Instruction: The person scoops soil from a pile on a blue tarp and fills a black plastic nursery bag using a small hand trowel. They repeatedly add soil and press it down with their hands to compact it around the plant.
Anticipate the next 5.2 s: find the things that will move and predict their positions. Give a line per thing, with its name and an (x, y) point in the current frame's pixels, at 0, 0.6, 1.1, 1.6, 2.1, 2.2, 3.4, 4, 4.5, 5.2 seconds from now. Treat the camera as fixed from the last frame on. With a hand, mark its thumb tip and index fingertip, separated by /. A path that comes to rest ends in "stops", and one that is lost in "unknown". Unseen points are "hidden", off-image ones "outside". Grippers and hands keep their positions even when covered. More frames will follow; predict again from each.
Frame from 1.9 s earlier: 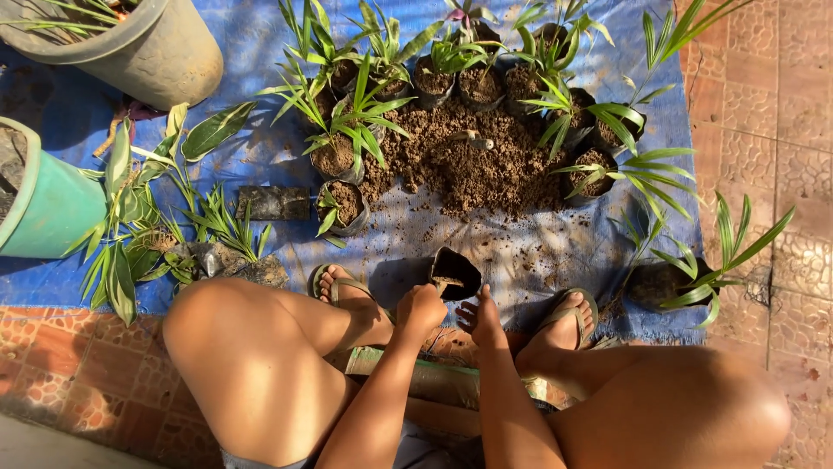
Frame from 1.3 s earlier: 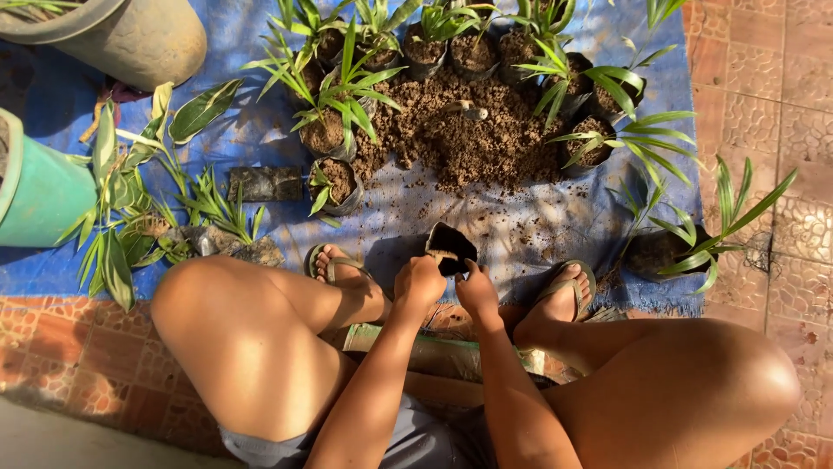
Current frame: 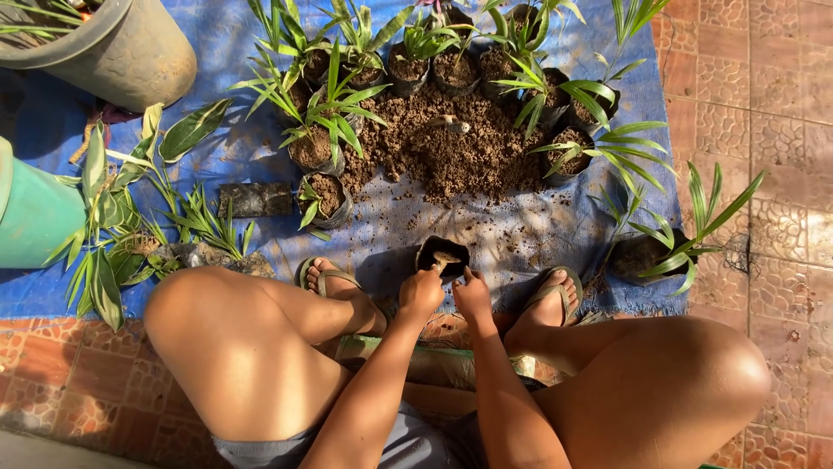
small hand trowel: (440, 263) (432, 256) (433, 262) (425, 271) (428, 266) (429, 266) (430, 263) (435, 266) (428, 268) (417, 267)
left hand: (437, 284)/(430, 277) (430, 272)/(422, 280) (430, 276)/(425, 281) (421, 290)/(417, 289) (424, 283)/(421, 282) (423, 285)/(421, 286) (428, 284)/(423, 284) (428, 284)/(426, 284) (415, 281)/(417, 282) (418, 286)/(418, 289)

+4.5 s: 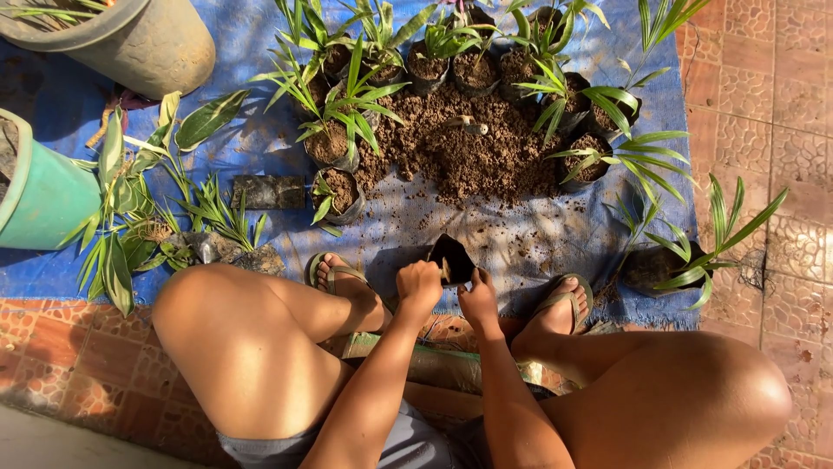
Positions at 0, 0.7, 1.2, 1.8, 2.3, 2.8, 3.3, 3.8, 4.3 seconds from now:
left hand: (427, 282)/(428, 283) (430, 287)/(429, 290) (437, 279)/(433, 285) (438, 293)/(436, 298) (435, 289)/(435, 294) (435, 286)/(435, 286) (441, 289)/(441, 288) (433, 280)/(435, 281) (432, 287)/(432, 289)

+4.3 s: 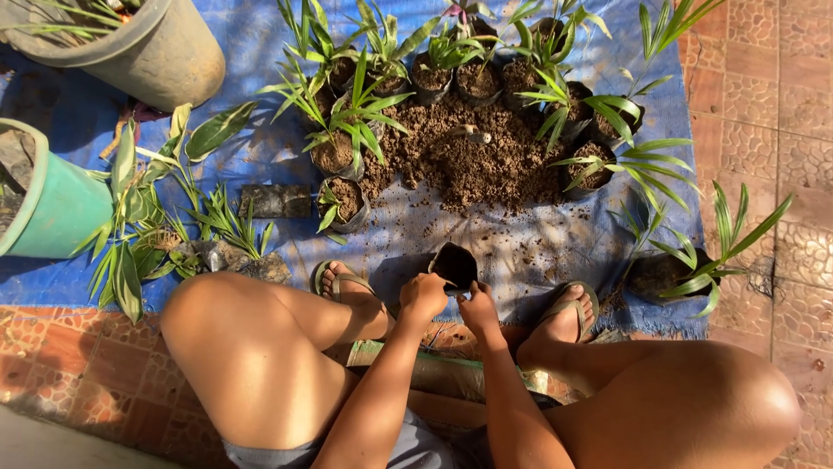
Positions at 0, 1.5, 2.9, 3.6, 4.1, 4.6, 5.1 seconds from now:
black plastic nursery bag: (454, 267) (456, 267) (462, 281) stops
small hand trowel: (440, 281) (443, 276) (451, 286) (454, 284) (457, 283) (445, 288) (447, 279)
right hand: (456, 297)/(468, 285) (464, 297)/(472, 282) (496, 292)/(498, 290) (485, 296)/(487, 300) (475, 298)/(483, 301) (473, 307)/(472, 321) (473, 312)/(471, 326)

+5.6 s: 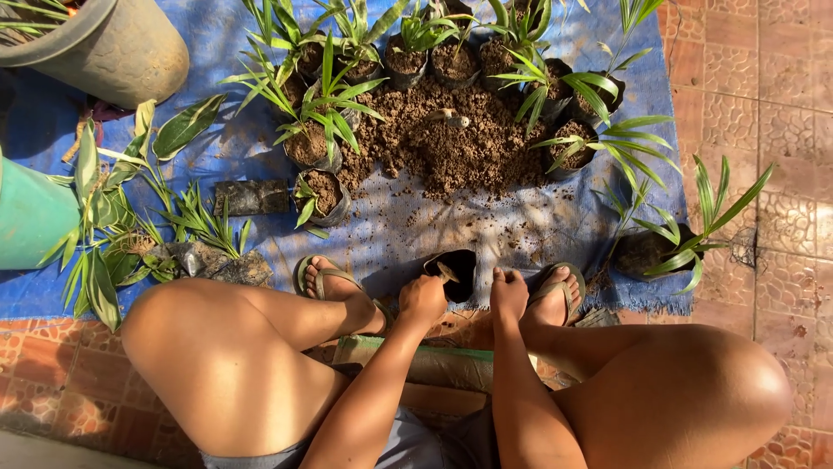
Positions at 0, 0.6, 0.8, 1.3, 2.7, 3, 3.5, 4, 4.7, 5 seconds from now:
right hand: (497, 273)/(497, 279) (465, 283)/(485, 269) (475, 284)/(484, 285) (467, 291)/(473, 299) (466, 300)/(462, 312) (464, 299)/(461, 312) (466, 300)/(466, 311) (470, 304)/(469, 309) (467, 297)/(472, 310) (466, 297)/(471, 309)

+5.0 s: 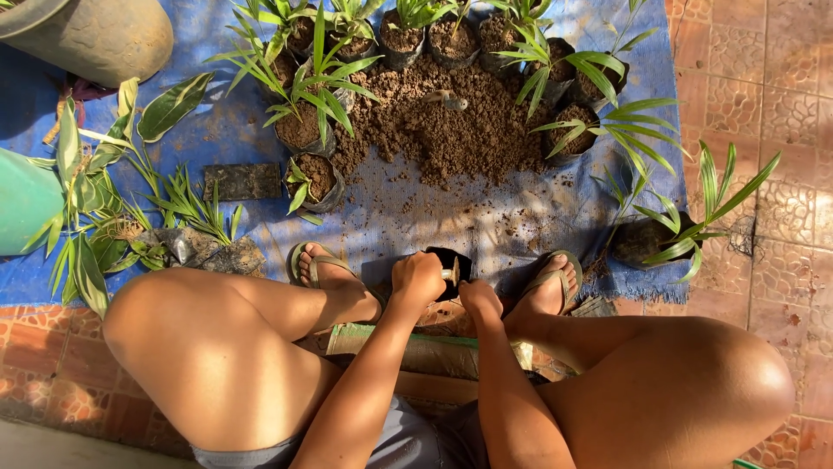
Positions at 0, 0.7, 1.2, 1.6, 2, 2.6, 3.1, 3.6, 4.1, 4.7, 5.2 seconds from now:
black plastic nursery bag: (449, 271) (450, 270) (448, 269) (451, 268) (447, 248) (443, 243) stops
small hand trowel: (449, 274) (437, 270) (431, 273) (430, 271) (433, 253) (435, 267) (431, 251) (431, 244) (437, 259) (446, 249) (442, 250)
left hand: (431, 280)/(429, 278) (425, 274)/(422, 276) (423, 281)/(419, 283) (428, 282)/(422, 286) (423, 269)/(414, 271) (426, 274)/(422, 273) (426, 267)/(416, 269) (428, 263)/(421, 264) (422, 266)/(421, 266) (434, 254)/(434, 254) (428, 262)/(429, 262)
right hand: (463, 286)/(467, 297) (465, 287)/(467, 298) (460, 293)/(468, 300) (487, 265)/(477, 284) (489, 255)/(472, 254) (441, 270)/(449, 279) (456, 273)/(453, 281) (456, 271)/(454, 260) (462, 273)/(457, 257) (456, 271)/(461, 257) (458, 272)/(465, 254)

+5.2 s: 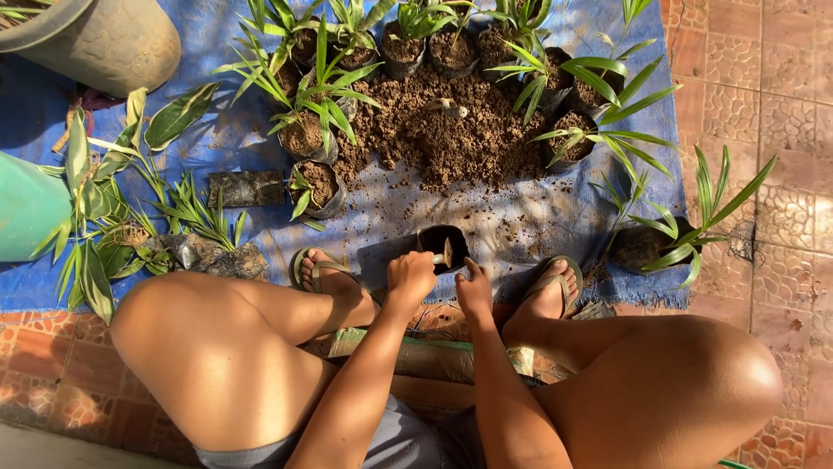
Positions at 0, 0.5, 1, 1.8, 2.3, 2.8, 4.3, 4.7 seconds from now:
left hand: (428, 268)/(429, 268) (436, 252)/(429, 251) (437, 244)/(428, 249) (425, 247)/(420, 251) (430, 248)/(427, 253) (436, 250)/(435, 251) (426, 249)/(427, 245) (432, 240)/(432, 242)
right hand: (456, 278)/(464, 260) (456, 281)/(460, 261) (452, 281)/(450, 264) (450, 279)/(450, 267) (450, 278)/(449, 268) (450, 281)/(450, 260) (458, 281)/(458, 266) (454, 279)/(464, 263)

